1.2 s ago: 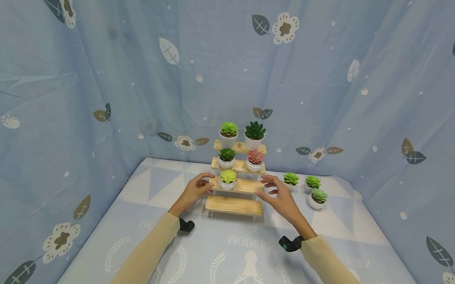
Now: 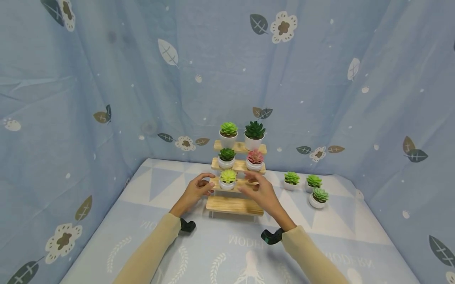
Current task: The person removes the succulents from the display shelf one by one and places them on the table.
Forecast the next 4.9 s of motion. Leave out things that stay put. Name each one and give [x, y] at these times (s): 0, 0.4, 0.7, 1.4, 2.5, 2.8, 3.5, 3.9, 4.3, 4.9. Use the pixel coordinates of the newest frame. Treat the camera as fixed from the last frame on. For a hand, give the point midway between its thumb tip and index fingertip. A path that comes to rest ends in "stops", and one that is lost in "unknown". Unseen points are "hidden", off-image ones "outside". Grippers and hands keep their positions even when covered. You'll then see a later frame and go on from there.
yellow-green succulent in white pot: [227, 180] [227, 180] [227, 180] [228, 179] [230, 179] [231, 179] [235, 180] [241, 182] [249, 180] [261, 181]
right hand: [239, 179] [234, 179] [230, 179] [225, 179] [227, 177] [228, 178] [232, 179] [238, 179] [246, 179] [258, 180]

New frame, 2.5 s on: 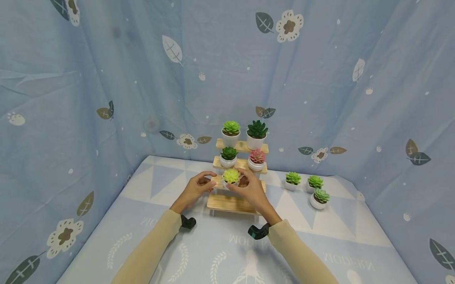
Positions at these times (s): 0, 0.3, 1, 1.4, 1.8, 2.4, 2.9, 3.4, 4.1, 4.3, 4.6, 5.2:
yellow-green succulent in white pot: [231, 178] [233, 178] [237, 180] [243, 181] [251, 180] [264, 182] [275, 184] [285, 187] [295, 191] [296, 192] [297, 193] [296, 196]
right hand: [229, 176] [230, 177] [234, 178] [239, 179] [248, 178] [260, 180] [272, 181] [282, 183] [292, 188] [293, 189] [294, 191] [295, 194]

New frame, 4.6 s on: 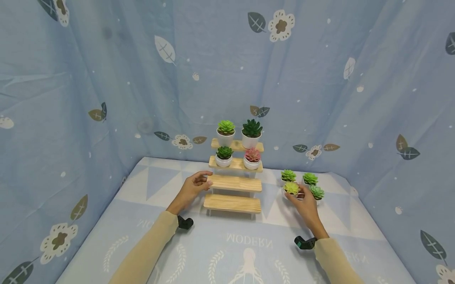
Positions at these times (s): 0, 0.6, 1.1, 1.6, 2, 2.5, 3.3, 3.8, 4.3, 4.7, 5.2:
right hand: [290, 189] [290, 192] [289, 192] [289, 189] [286, 182] [278, 175] [263, 166] [255, 162] [250, 159] stops

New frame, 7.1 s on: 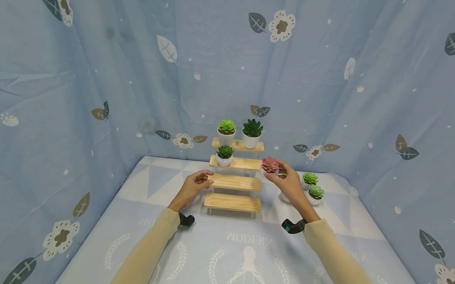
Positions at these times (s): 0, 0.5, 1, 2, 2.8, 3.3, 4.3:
pink succulent in white pot: [270, 167] [276, 171] [285, 177] [307, 195] [318, 207] stops
right hand: [267, 166] [273, 170] [283, 176] [305, 194] [317, 207] [318, 210] [323, 204]

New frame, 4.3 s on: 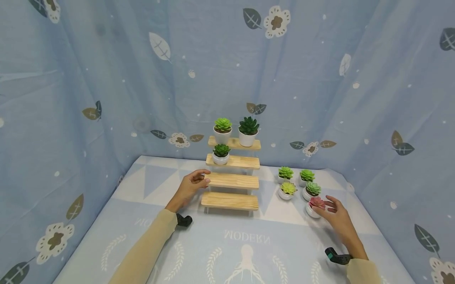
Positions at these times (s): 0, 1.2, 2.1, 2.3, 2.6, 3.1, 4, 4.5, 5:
right hand: [320, 201] [292, 171] [256, 165] [250, 164] [243, 162] [231, 157] [219, 152] stops

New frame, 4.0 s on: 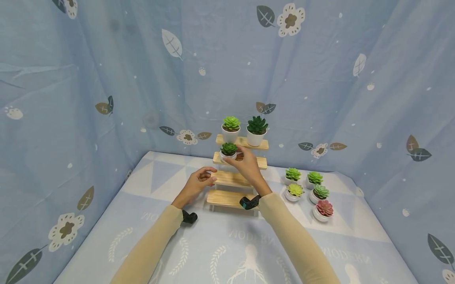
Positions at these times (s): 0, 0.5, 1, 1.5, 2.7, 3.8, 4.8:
small dark green succulent in round white pot: [228, 152] [229, 153] [231, 153] [234, 153] [253, 160] [276, 173] [296, 194]
right hand: [227, 150] [226, 152] [228, 153] [232, 152] [249, 159] [274, 173] [294, 193]

